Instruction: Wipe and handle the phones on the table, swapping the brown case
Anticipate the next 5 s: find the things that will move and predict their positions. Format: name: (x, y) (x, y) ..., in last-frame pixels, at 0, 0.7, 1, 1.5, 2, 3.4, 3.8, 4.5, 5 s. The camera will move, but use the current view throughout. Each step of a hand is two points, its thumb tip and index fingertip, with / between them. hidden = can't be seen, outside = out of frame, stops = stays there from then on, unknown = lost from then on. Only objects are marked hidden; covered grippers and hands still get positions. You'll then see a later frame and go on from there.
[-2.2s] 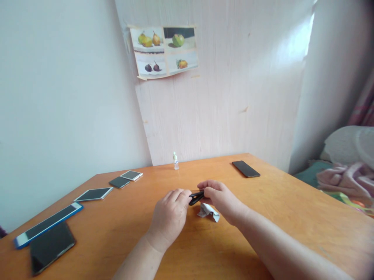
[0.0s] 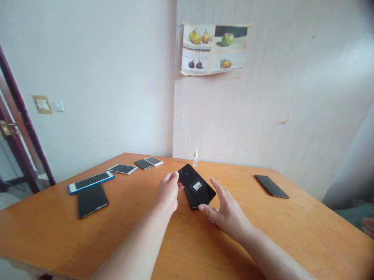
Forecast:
black smartphone: (196, 185) (200, 175) (191, 175) (169, 181) (166, 184) stops
black phone case: (192, 200) (192, 200) (192, 200) (192, 200) (192, 200) (225, 211) (217, 211) (206, 212) (206, 212)
small grey wiping cloth: (220, 218) (220, 218) (220, 218) (220, 218) (220, 218) (224, 201) (226, 203) (209, 210) (218, 206)
left hand: (181, 170)/(179, 176) (208, 185)/(202, 172) (198, 179)/(189, 169) (173, 188)/(166, 180) (171, 189)/(163, 185) (209, 232)/(202, 197) (211, 236)/(207, 204) (214, 236)/(208, 205) (216, 236)/(209, 199)
right hand: (204, 207)/(211, 180) (211, 195)/(208, 189) (212, 195)/(209, 185) (223, 190)/(223, 186) (227, 187)/(226, 184) (228, 198)/(226, 198) (230, 204)/(226, 206) (215, 210)/(210, 211) (216, 207)/(211, 209)

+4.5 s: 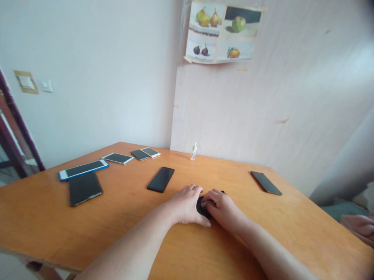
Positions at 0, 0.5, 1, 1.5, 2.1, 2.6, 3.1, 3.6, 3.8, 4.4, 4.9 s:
black phone case: (206, 205) (206, 206) (210, 206) (216, 197) (223, 184) (222, 188) (220, 191) (224, 194) stops
small grey wiping cloth: (204, 203) (213, 199) (221, 196) (233, 190) (236, 178) (233, 181) (233, 181) (222, 188) (220, 192) (213, 196) (214, 196)
left hand: (210, 228)/(205, 198) (211, 228)/(206, 193) (211, 228)/(206, 190) (207, 213)/(206, 186) (211, 203)/(205, 173) (201, 190)/(202, 189) (195, 191)/(196, 190) (200, 192)/(200, 193) stops
right hand: (211, 204)/(206, 204) (212, 201)/(207, 202) (222, 197)/(218, 198) (234, 185)/(232, 186) (234, 178)/(233, 178) (230, 180)/(230, 182) (234, 178)/(233, 184) (226, 191)/(225, 192) (222, 197)/(219, 197) (217, 201)/(214, 203) (217, 198)/(217, 197)

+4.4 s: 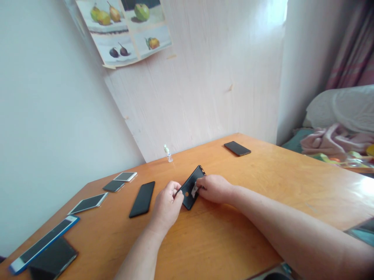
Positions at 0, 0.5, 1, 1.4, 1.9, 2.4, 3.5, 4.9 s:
small grey wiping cloth: (195, 189) (196, 188) (200, 183) (198, 185) (200, 182) (195, 187) (202, 174) hidden
right hand: (201, 191)/(200, 193) (200, 188)/(200, 187) (202, 182)/(198, 180) (197, 183)/(197, 182) (199, 177)/(198, 178) (197, 182)/(196, 183) (205, 175)/(203, 175) (193, 189)/(190, 193)

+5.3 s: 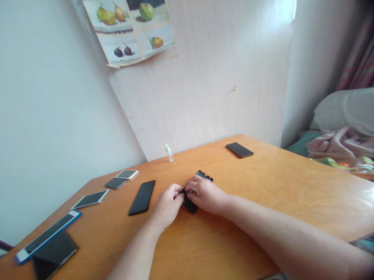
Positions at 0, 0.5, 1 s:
black phone case: (193, 194) (199, 185) (198, 187)
small grey wiping cloth: hidden (187, 195) (192, 201)

